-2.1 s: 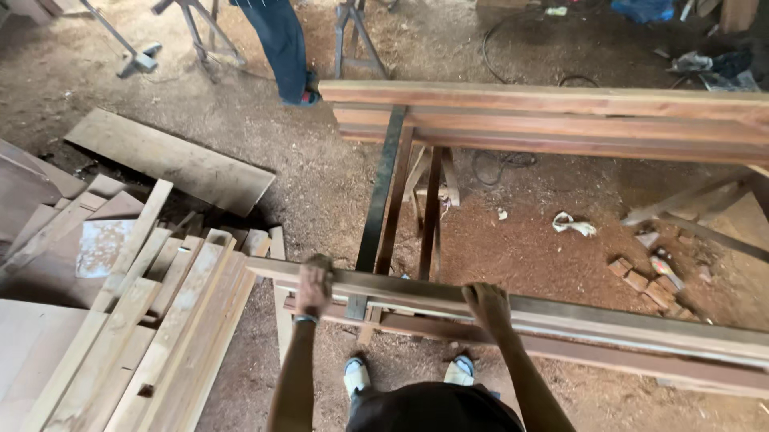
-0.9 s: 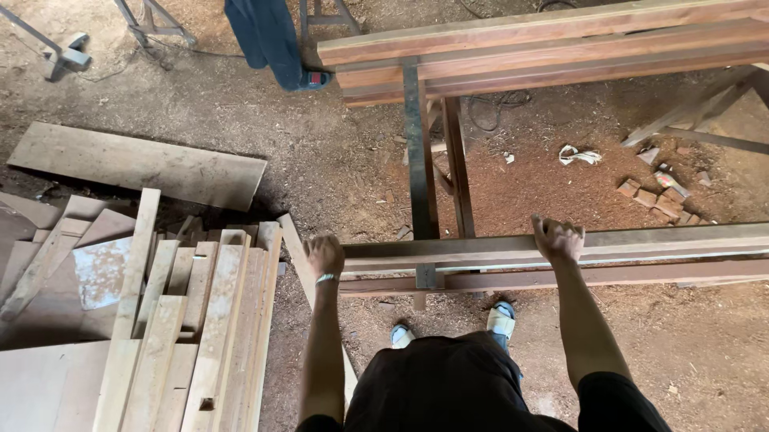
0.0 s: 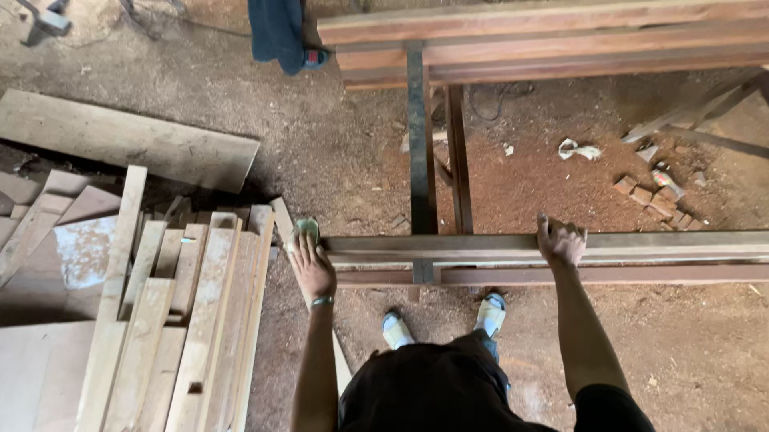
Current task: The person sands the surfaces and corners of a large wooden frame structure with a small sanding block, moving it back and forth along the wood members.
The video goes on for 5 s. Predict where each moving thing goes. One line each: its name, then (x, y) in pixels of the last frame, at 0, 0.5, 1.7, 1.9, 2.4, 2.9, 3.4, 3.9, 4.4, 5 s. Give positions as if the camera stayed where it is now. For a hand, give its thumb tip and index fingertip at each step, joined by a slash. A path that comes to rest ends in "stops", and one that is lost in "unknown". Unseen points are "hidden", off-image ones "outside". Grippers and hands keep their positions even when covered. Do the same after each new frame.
small green sanding block: (306, 230) (299, 239) (368, 232) (354, 226) (440, 230) (445, 228) (494, 223) (547, 225) (584, 224) (610, 220)
left hand: (319, 246)/(308, 230) (304, 252)/(307, 254) (371, 255)/(374, 230) (370, 234)/(363, 218) (450, 262)/(459, 236) (410, 253)/(399, 229) (415, 252)/(401, 227) (407, 249)/(398, 226) (464, 249)/(458, 219) (498, 252)/(480, 232)
right hand: (540, 210)/(548, 222) (546, 213)/(554, 224) (546, 212)/(552, 228) (546, 215)/(553, 228) (448, 226)/(448, 221) (414, 258)/(436, 223) (474, 227)/(479, 219) (537, 224)/(527, 227) (565, 221)/(562, 219) (595, 211)/(586, 228)

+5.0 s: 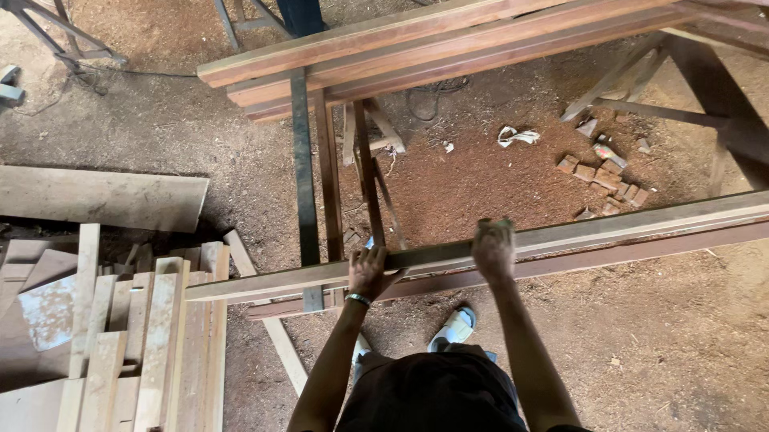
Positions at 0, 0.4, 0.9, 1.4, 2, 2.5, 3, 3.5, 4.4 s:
small green sanding block: (496, 227) (520, 231) (486, 238) (481, 249) (560, 223) (580, 226) (572, 226) (557, 220) (651, 193)
left hand: (406, 273)/(387, 255) (413, 277)/(392, 257) (406, 276)/(388, 244) (403, 277)/(385, 254) (465, 254)/(445, 234) (470, 255)/(445, 234) (465, 261)/(439, 239) (469, 261)/(444, 243) (510, 250)/(480, 215)
right hand: (480, 221)/(479, 238) (511, 246)/(501, 241) (483, 251)/(472, 247) (482, 266)/(473, 249) (559, 247)/(549, 227) (582, 249)/(565, 225) (568, 247)/(554, 234) (550, 240)/(542, 222) (634, 194)/(627, 191)

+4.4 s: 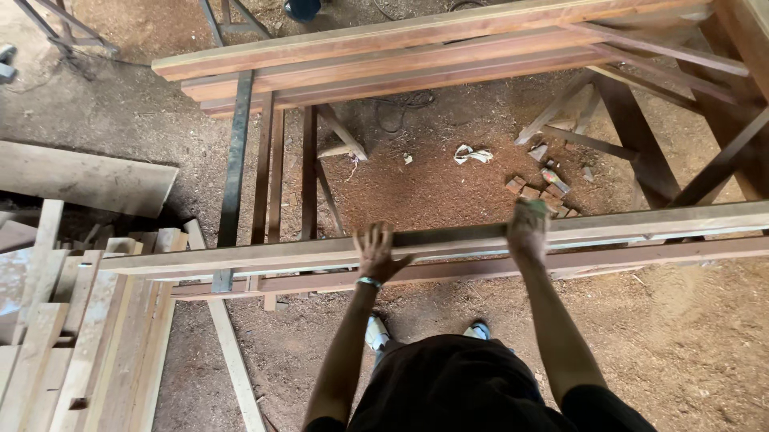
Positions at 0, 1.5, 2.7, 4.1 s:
small green sanding block: (531, 210) (519, 212) (568, 215) (555, 201)
left hand: (415, 258)/(391, 225) (451, 240)/(428, 223) (451, 249)/(432, 231) (498, 239)/(476, 221)
right hand: (517, 210)/(514, 208) (510, 232)/(501, 213) (563, 237)/(554, 218) (544, 205)/(537, 200)

